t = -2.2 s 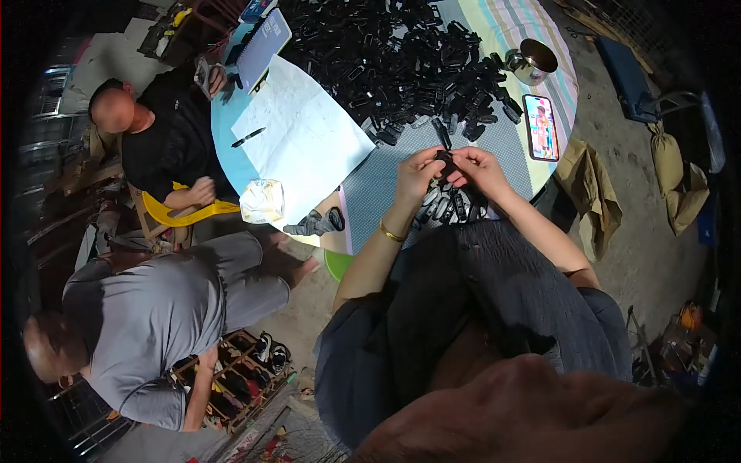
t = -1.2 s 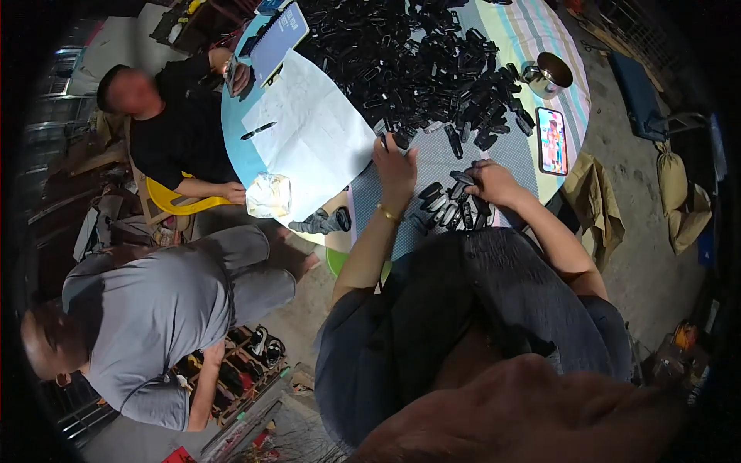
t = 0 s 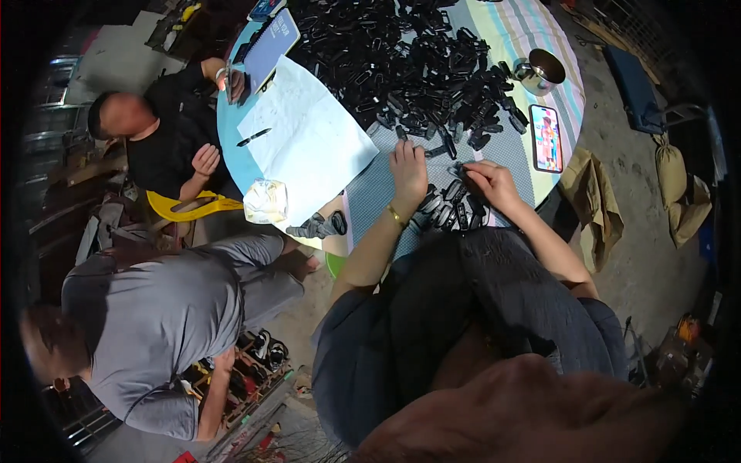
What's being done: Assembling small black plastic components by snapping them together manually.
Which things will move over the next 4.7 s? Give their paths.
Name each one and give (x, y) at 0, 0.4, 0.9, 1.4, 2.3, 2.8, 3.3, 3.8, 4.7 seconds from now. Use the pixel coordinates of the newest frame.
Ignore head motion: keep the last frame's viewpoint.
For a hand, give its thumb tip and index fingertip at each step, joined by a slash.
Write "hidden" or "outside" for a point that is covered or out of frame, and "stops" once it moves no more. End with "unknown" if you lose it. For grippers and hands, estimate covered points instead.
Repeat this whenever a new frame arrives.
black plastic clip: (428, 159) (444, 170) (443, 172) (434, 186) (460, 176) hidden hidden hidden hidden
black plastic clip: hidden hidden hidden hidden (432, 153) (469, 171) (468, 168) (465, 188) (465, 178)
left hand: (422, 159)/(420, 152) (444, 177)/(445, 162) (437, 173)/(438, 157) (428, 179)/(436, 173) (443, 159)/(433, 148) (471, 180)/(474, 170) (466, 178)/(468, 165) (455, 173)/(462, 171) (432, 168)/(436, 164)
right hand: (468, 174)/(465, 167) (455, 170)/(449, 170) (447, 182)/(448, 173) (437, 192)/(444, 188) (479, 183)/(480, 172) (482, 173)/(476, 172) (473, 176)/(474, 168) (469, 206)/(472, 203) (530, 234)/(529, 224)

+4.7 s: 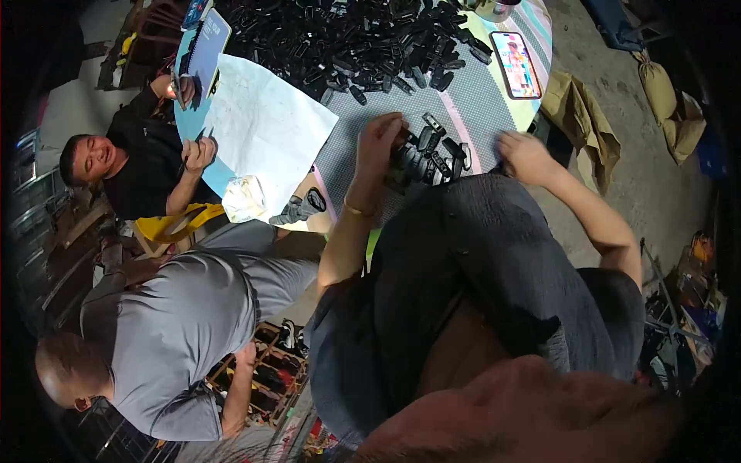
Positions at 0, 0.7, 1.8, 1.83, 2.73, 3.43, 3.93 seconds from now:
black plastic oval ring: hidden hidden hidden hidden hidden (424, 95) (412, 84)
left hand: (394, 121)/(398, 116) (405, 129)/(407, 120) (422, 143)/(417, 134) (425, 145)/(420, 136) (378, 59)/(366, 47) (421, 112)/(428, 103) (414, 91)/(411, 78)
right hand: (520, 168)/(516, 158) (568, 157)/(570, 159) (422, 46)/(413, 32) (418, 40)/(408, 24) (386, 53)/(374, 43) (470, 41)/(459, 61) (663, 301)/(605, 324)

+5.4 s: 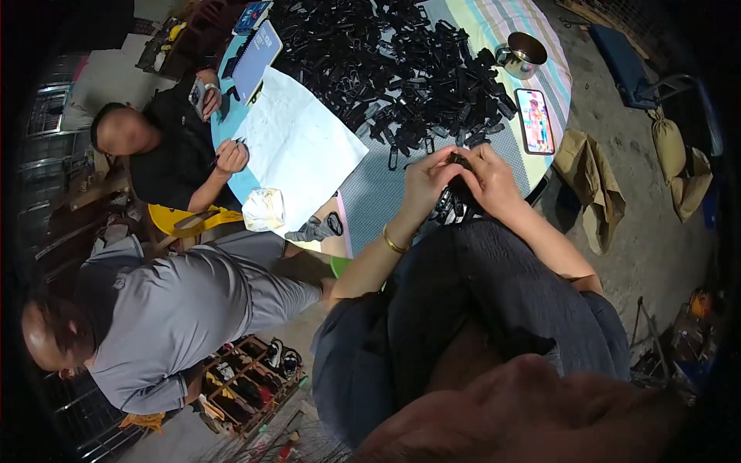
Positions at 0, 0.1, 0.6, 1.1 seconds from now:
black plastic clip: (459, 160) (456, 160) (459, 181) (445, 193)
left hand: (454, 167)/(453, 150) (454, 167)/(454, 152) (447, 178)/(456, 167) (448, 200)/(444, 188)
right hand: (460, 172)/(459, 152) (460, 174)/(459, 154) (454, 194)/(456, 188) (484, 150)/(483, 140)

